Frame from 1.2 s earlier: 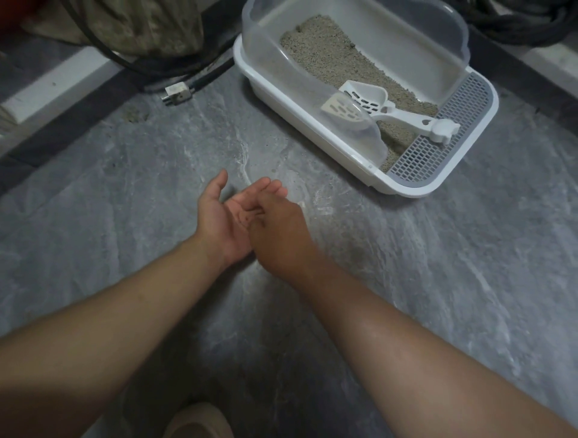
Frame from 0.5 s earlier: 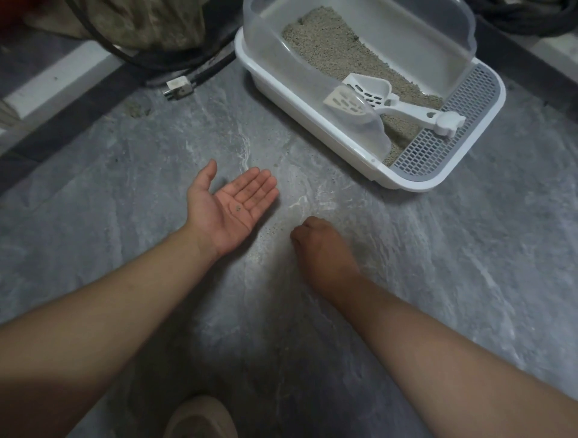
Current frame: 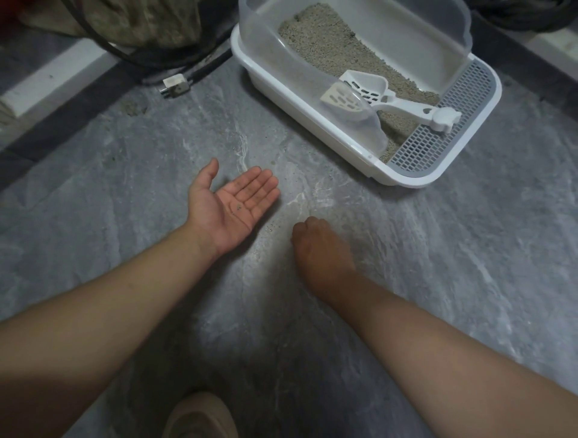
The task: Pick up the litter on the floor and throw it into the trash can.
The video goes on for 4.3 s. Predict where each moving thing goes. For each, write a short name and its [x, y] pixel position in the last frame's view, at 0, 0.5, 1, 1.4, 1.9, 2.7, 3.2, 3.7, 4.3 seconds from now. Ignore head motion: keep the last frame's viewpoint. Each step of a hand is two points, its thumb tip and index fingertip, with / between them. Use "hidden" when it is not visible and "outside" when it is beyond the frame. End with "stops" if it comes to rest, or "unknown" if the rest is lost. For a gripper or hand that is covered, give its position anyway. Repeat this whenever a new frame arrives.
small bunch of cat litter granules: [238, 208] [246, 215] [250, 216] [261, 219] [250, 92] hidden hidden hidden hidden
left hand: [221, 160]/[261, 175] [231, 168]/[270, 183] [238, 169]/[275, 185] [250, 169]/[288, 188] outside unknown
right hand: [304, 239]/[297, 236] [289, 216]/[285, 207] [318, 258]/[311, 256] [297, 222]/[292, 227] [474, 51]/[494, 51] unknown

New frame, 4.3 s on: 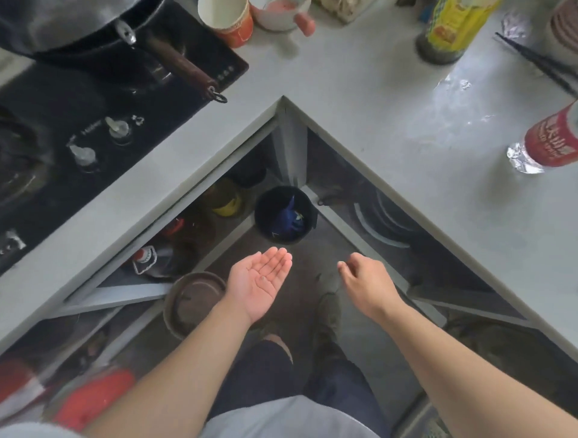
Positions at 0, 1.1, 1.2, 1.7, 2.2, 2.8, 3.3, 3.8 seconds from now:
left hand: [263, 256]/[278, 253] [274, 221]/[282, 221] [273, 220]/[281, 221] [273, 211]/[277, 216] [283, 207]/[283, 216] [285, 206]/[287, 210] [293, 219]/[294, 222] [302, 225]/[296, 213]
right hand: [343, 261]/[355, 278] [319, 239]/[324, 236] [317, 240]/[322, 237] [314, 238]/[319, 236] [314, 239]/[319, 239] [311, 236]/[316, 237] [313, 243]/[316, 241] [319, 245]/[322, 240]

